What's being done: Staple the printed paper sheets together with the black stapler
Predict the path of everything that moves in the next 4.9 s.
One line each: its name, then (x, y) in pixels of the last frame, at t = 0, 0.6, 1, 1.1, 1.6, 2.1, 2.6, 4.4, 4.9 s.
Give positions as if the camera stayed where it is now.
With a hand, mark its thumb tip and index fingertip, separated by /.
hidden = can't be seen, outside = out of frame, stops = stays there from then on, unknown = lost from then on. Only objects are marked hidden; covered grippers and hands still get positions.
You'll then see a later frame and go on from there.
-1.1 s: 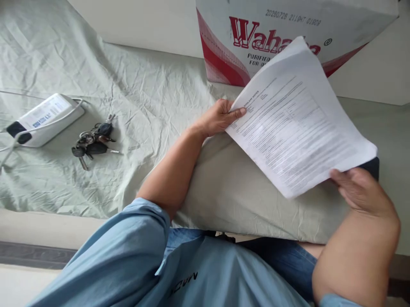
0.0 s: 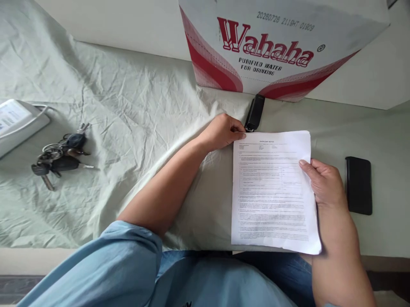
stack of printed paper sheets: (274, 189) (272, 186) (271, 183) (272, 182) (276, 181) (274, 179) (276, 177) (279, 180) (280, 169)
black stapler: (255, 113) (255, 113) (255, 113) (255, 113) (255, 113) (255, 113) (255, 113) (258, 113) (256, 102)
left hand: (242, 137)/(244, 139) (239, 131)/(240, 137) (237, 127)/(243, 126) (236, 126)/(243, 125) (236, 127)/(244, 129) (234, 125)/(244, 127) (235, 126)/(246, 112) (236, 131)/(258, 119) (254, 110)/(246, 135)
right hand: (293, 160)/(299, 170) (297, 153)/(299, 165) (297, 152)/(300, 163) (299, 151)/(301, 162) (302, 145)/(309, 159) (300, 146)/(306, 153) (303, 146)/(306, 152) (303, 149)/(306, 153) (311, 149)/(316, 150)

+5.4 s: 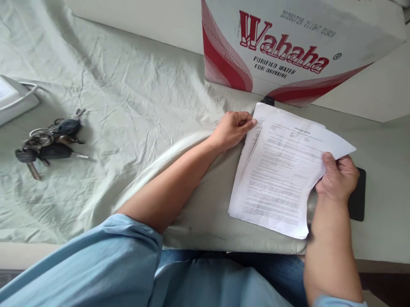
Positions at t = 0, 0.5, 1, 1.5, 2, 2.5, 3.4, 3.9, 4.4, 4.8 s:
stack of printed paper sheets: (283, 169) (281, 169) (281, 170) (280, 170) (279, 170) (274, 167) (329, 162) (340, 154) (324, 171) (300, 149)
left hand: (258, 122)/(245, 130) (257, 130)/(242, 137) (257, 129)/(242, 136) (256, 129)/(243, 138) (257, 129)/(241, 137) (254, 124)/(242, 134) (258, 134)/(252, 116) (256, 133)/(253, 119) (250, 146)/(245, 143) (265, 124)/(249, 131)
right hand: (321, 152)/(326, 154) (323, 151)/(322, 154) (322, 152)/(321, 155) (325, 150)/(331, 156) (324, 150)/(329, 158) (315, 154)/(318, 147) (382, 206)/(382, 205) (346, 195)/(364, 184) (323, 181)/(333, 171) (321, 180)/(321, 166)

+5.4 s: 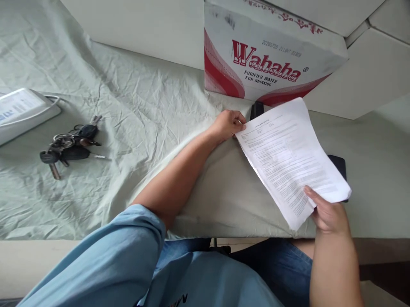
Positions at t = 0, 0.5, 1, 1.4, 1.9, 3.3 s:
stack of printed paper sheets: (291, 159) (292, 176) (288, 177) (289, 177) (285, 180) (285, 175)
left hand: (242, 129)/(244, 127) (235, 126)/(253, 115) (239, 129)/(264, 119) (244, 132)/(260, 114) (246, 131)/(256, 110) (243, 130)/(264, 122)
right hand: (302, 183)/(307, 172) (297, 200)/(302, 192) (292, 201)/(301, 194) (293, 201)/(303, 194) (288, 205)/(298, 196) (284, 200)/(294, 192)

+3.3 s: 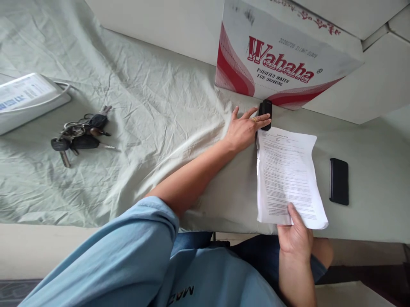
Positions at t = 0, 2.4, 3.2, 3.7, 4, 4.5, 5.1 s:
stack of printed paper sheets: (288, 176) (272, 148) (285, 144) (281, 157) (281, 155) (279, 155) (279, 148)
left hand: (249, 129)/(270, 122) (263, 103)/(256, 109) (275, 128)/(266, 124) (273, 119)/(260, 125) (269, 120)/(261, 124) (265, 129)/(256, 113) (277, 131)/(264, 129)
right hand: (287, 200)/(297, 193) (292, 171)/(294, 170) (301, 173)/(310, 164) (306, 170)/(308, 170) (307, 171)/(311, 168) (304, 170)/(308, 168) (308, 170)/(313, 167)

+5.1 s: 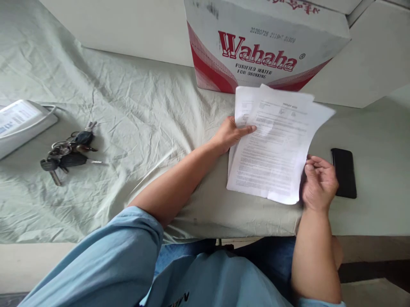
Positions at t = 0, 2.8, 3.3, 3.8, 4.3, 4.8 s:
stack of printed paper sheets: (272, 143) (310, 133) (296, 132) (299, 153) (300, 170) (299, 167)
left hand: (265, 127)/(255, 125) (251, 135)/(248, 129) (251, 116)/(233, 129) (243, 128)/(246, 122) (235, 122)/(248, 116) (242, 127)/(260, 117)
right hand: (306, 165)/(313, 160) (304, 163)/(320, 147) (303, 167)/(306, 152) (300, 188)/(301, 176) (297, 201)/(304, 190) unknown

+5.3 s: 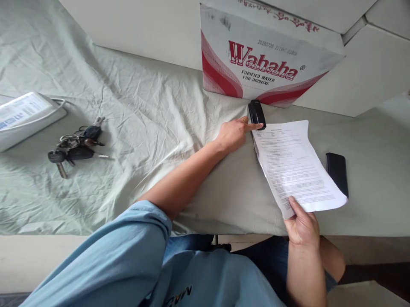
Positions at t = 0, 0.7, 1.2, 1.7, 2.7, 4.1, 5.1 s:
stack of printed paper sheets: (295, 166) (307, 174) (267, 169) (264, 163) (269, 166) (264, 166) (266, 100)
left hand: (239, 133)/(259, 126) (265, 114)/(254, 139) (268, 141)/(258, 137) (253, 114)/(252, 121) (249, 110)/(251, 124) (253, 113)/(254, 128) (224, 88)/(236, 91)
right hand: (286, 194)/(293, 184) (282, 205)/(292, 192) (335, 175)/(328, 168) (295, 149)/(296, 154) (305, 148)/(304, 153) (301, 148)/(303, 150) (308, 158)/(294, 146)

